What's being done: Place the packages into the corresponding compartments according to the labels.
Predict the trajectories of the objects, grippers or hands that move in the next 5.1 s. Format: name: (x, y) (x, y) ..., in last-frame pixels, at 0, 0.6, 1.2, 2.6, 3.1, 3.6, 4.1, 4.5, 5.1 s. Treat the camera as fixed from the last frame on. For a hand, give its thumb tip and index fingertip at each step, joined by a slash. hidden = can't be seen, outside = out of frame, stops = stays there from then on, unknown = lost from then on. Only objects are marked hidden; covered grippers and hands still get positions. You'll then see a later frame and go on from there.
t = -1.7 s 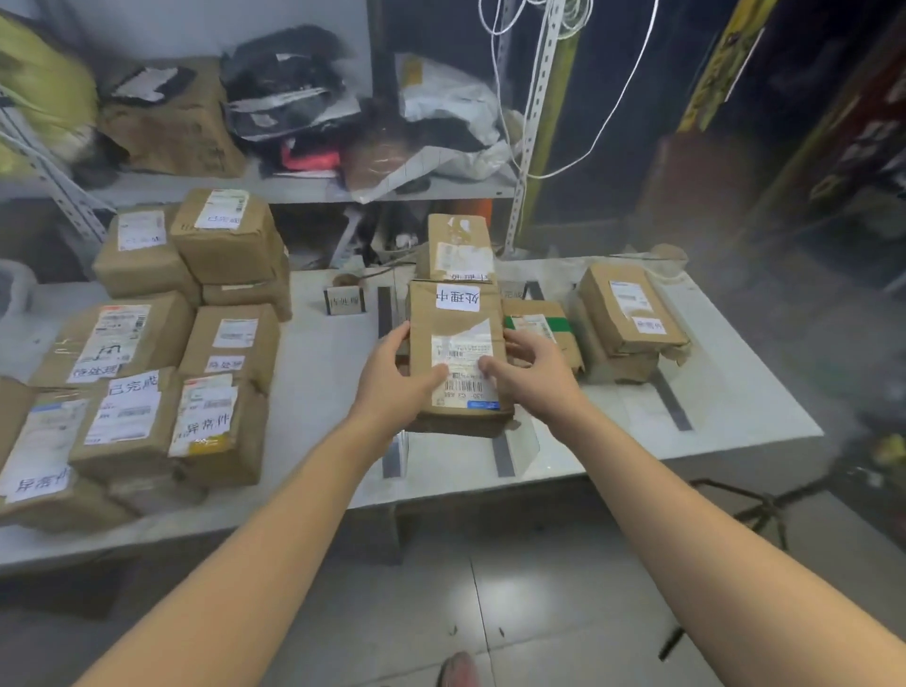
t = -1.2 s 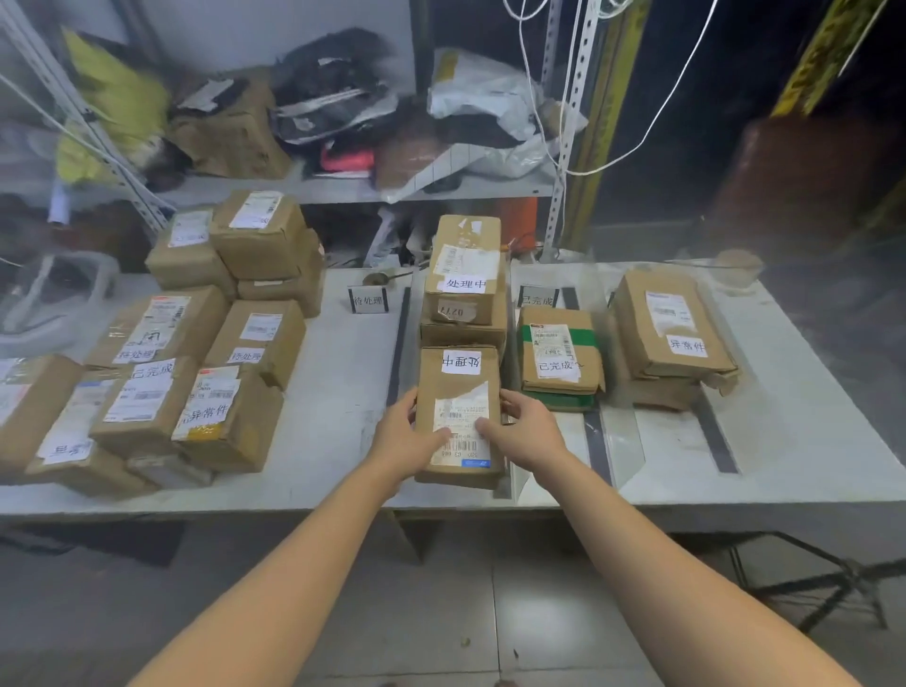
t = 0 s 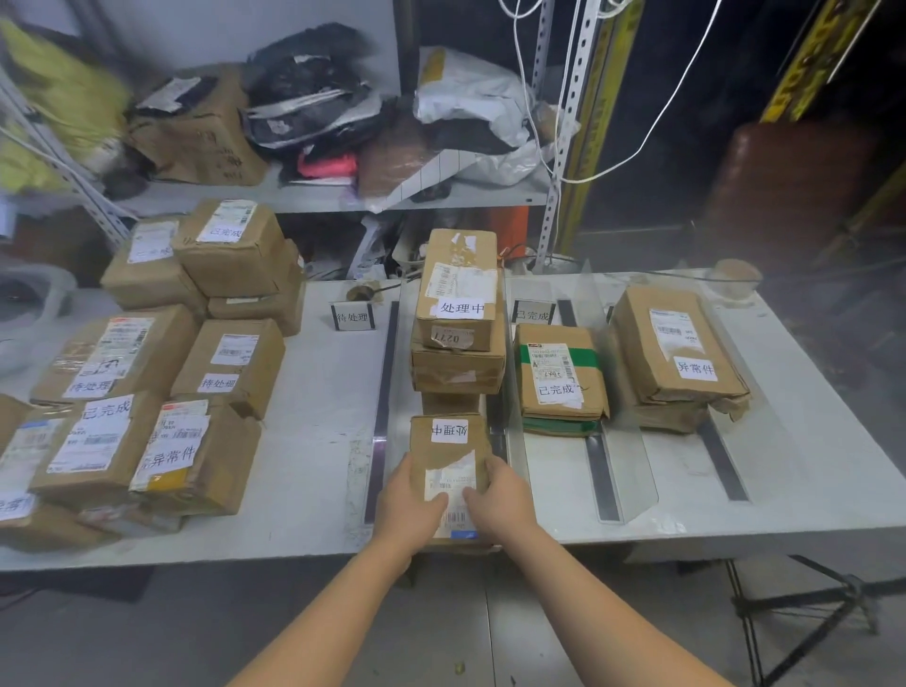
large taped cardboard box labeled 待处理: (116, 357) (116, 357) (116, 357) (96, 303) (190, 279) (309, 333) (340, 350) (333, 348) (340, 358)
left hand: (447, 489)/(435, 454) (249, 388)/(222, 338) (26, 345)/(31, 325) (23, 292)/(18, 257) (120, 292)/(120, 242) (262, 343)/(259, 304) (295, 350)/(290, 314) (263, 319)/(255, 289) (74, 256)/(58, 241)
right hand: (463, 487)/(470, 462) (355, 376)/(367, 329) (133, 331)/(158, 300) (78, 304)/(118, 288) (182, 288)/(206, 246) (300, 342)/(342, 308) (333, 358)/(344, 335) (306, 308)/(330, 279) (135, 253)/(160, 229)

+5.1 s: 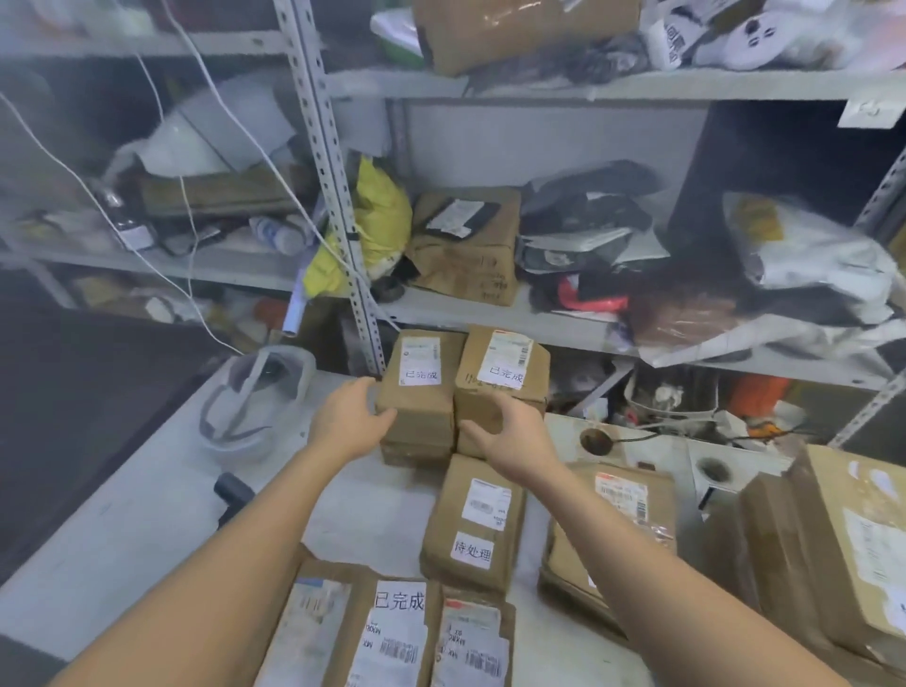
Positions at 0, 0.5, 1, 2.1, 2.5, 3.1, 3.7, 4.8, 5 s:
cardboard box labeled 已完成 with white sticker: (420, 382) (412, 373) (408, 385) (413, 441) (591, 601) outside outside outside outside
left hand: (395, 404)/(375, 377) (394, 384)/(384, 363) (376, 394)/(369, 374) (376, 496)/(357, 422) outside/(515, 572) outside outside outside outside
right hand: (465, 420)/(481, 386) (420, 392)/(443, 394) (409, 398)/(434, 402) (396, 517)/(441, 468) outside outside outside outside outside

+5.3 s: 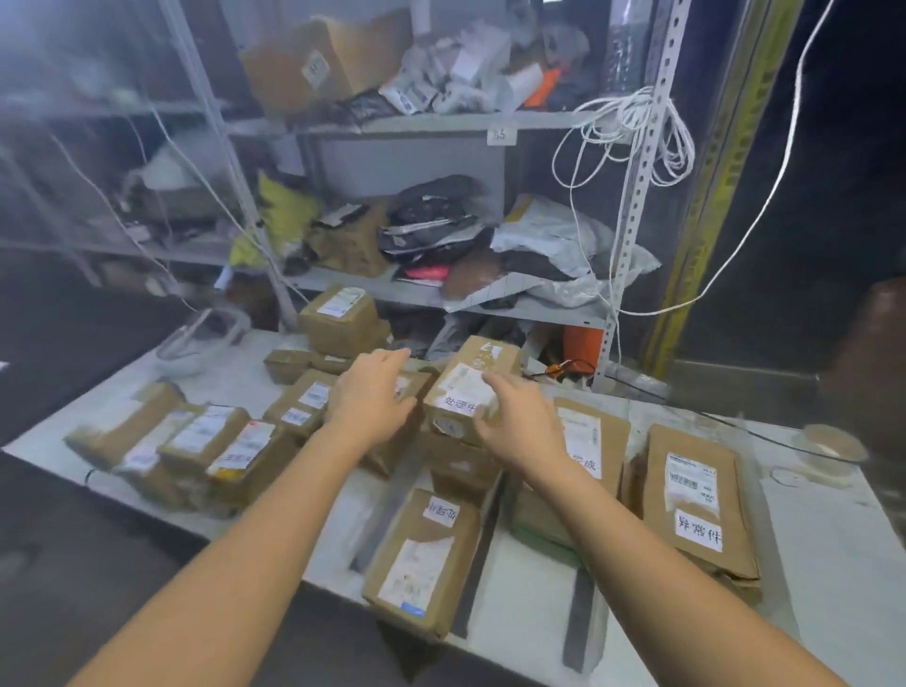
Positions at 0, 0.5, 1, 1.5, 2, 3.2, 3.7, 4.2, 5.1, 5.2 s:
plain cardboard box labeled 待处理: (304, 405) (304, 405) (304, 405) (303, 401) (297, 391) (373, 383) stops
dented cardboard box labeled 已完成 with red-marked sticker: (340, 320) (340, 320) (340, 320) (340, 320) (340, 320) (340, 320) (340, 320) (336, 310) (328, 282) (325, 273)
left hand: (418, 391)/(406, 342) (251, 370)/(248, 336) (244, 360)/(243, 338) (276, 386)/(277, 374) (270, 382)/(286, 372) (347, 374)/(351, 357) (293, 329)/(297, 308) (298, 290)/(296, 284) (298, 277)/(297, 261) (293, 269)/(293, 251)
right hand: (477, 412)/(483, 370) (317, 394)/(327, 358) (278, 384)/(296, 363) (299, 395)/(324, 366) (287, 384)/(306, 377) (369, 384)/(397, 365) (343, 336)/(358, 312) (324, 304)/(344, 291) (315, 280)/(328, 275) (310, 274)/(330, 271)

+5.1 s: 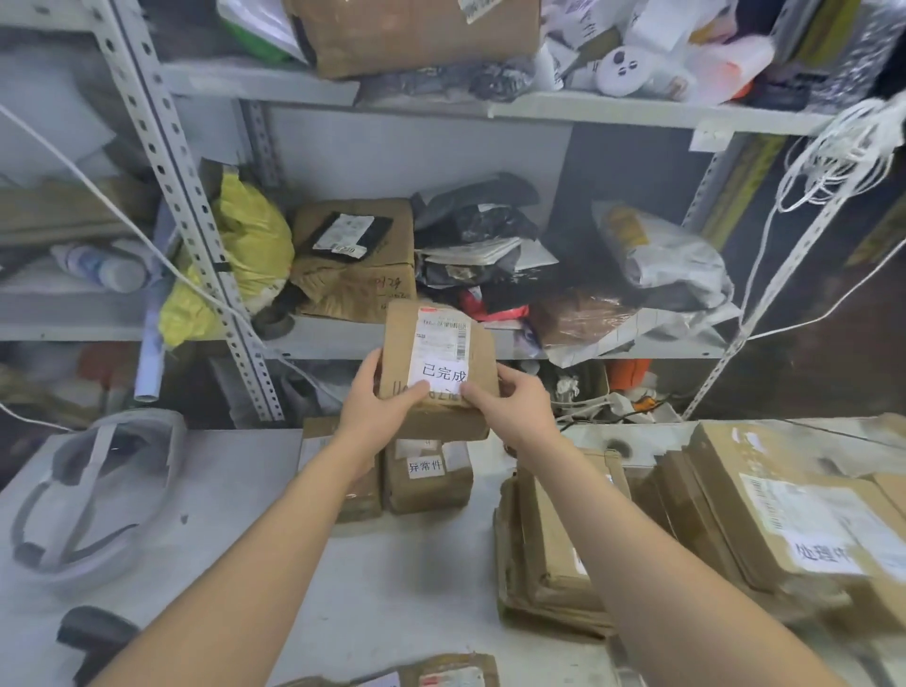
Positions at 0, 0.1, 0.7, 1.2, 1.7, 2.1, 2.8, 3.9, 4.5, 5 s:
dented cardboard box labeled 已完成 with red-marked sticker: (439, 368) (455, 360) (900, 485) outside outside outside outside outside stops
left hand: (427, 382)/(395, 347) (449, 378)/(411, 338) outside outside outside outside outside outside outside/(493, 650) (383, 546)/(354, 494)
right hand: (466, 383)/(472, 367) (487, 384)/(497, 366) outside outside outside outside outside outside outside/(669, 606) (480, 536)/(475, 481)

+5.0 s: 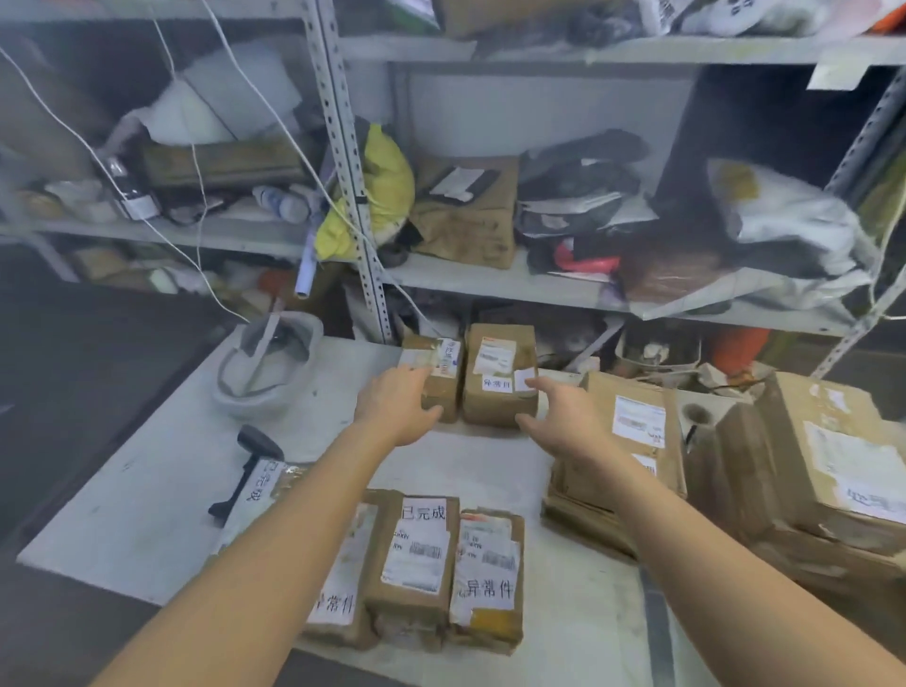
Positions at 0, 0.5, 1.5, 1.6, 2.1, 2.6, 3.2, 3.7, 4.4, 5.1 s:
cardboard box labeled 异常件 with small white square sticker: (500, 373) (500, 361) (505, 363) (506, 343) (613, 290) outside outside outside outside outside
left hand: (445, 399)/(430, 364) (496, 381)/(484, 363) (476, 380)/(472, 351) (479, 360)/(471, 329) (585, 313)/(577, 262) outside outside outside outside (500, 463)/(468, 392)
right hand: (522, 414)/(528, 377) (505, 373)/(537, 352) (490, 379)/(522, 367) (491, 360)/(522, 347) (606, 319)/(646, 298) outside outside outside outside (621, 474)/(605, 405)

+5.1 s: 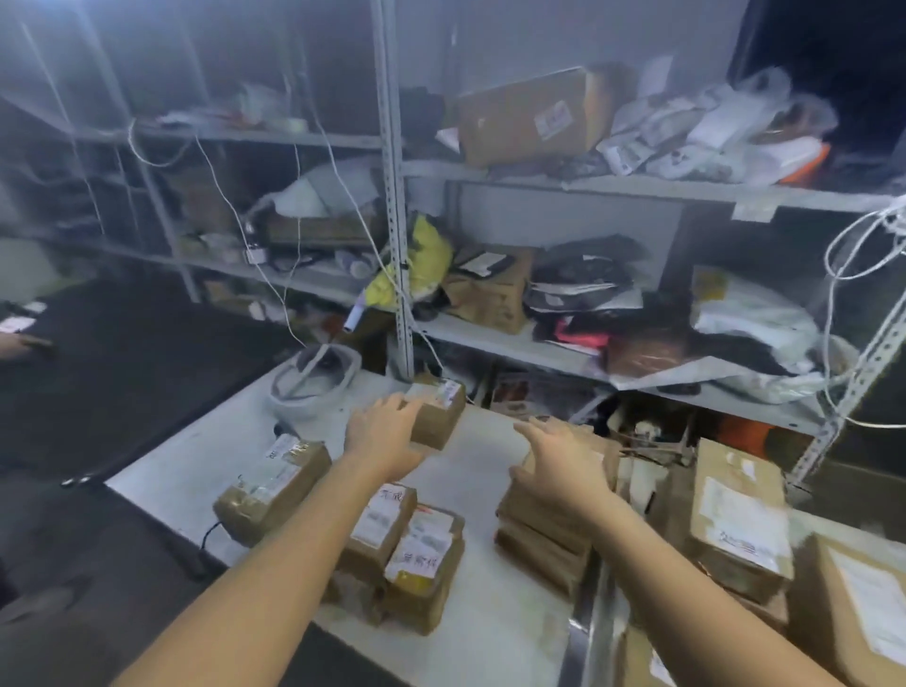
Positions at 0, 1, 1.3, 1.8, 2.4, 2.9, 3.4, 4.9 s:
small taped cardboard box labeled 待处理: (436, 408) (431, 406) (434, 405) (485, 358) (569, 432) (565, 438) (552, 445) (552, 445)
cardboard box labeled 异常件 with yellow tape: (422, 564) (422, 564) (422, 564) (422, 564) (422, 564) (422, 564) (422, 564) (432, 549)
left hand: (431, 441)/(422, 391) (413, 395)/(407, 393) (416, 399)/(415, 391) (462, 362)/(464, 346) (557, 436)/(542, 409) (541, 439)/(524, 412) (386, 429)/(397, 376) (391, 557)/(342, 520)
right hand: (511, 462)/(514, 416) (422, 393)/(451, 401) (423, 400)/(432, 405) (475, 364)/(484, 366) (575, 459)/(585, 442) (576, 464)/(600, 445) (442, 441)/(474, 412) (384, 577)/(446, 550)

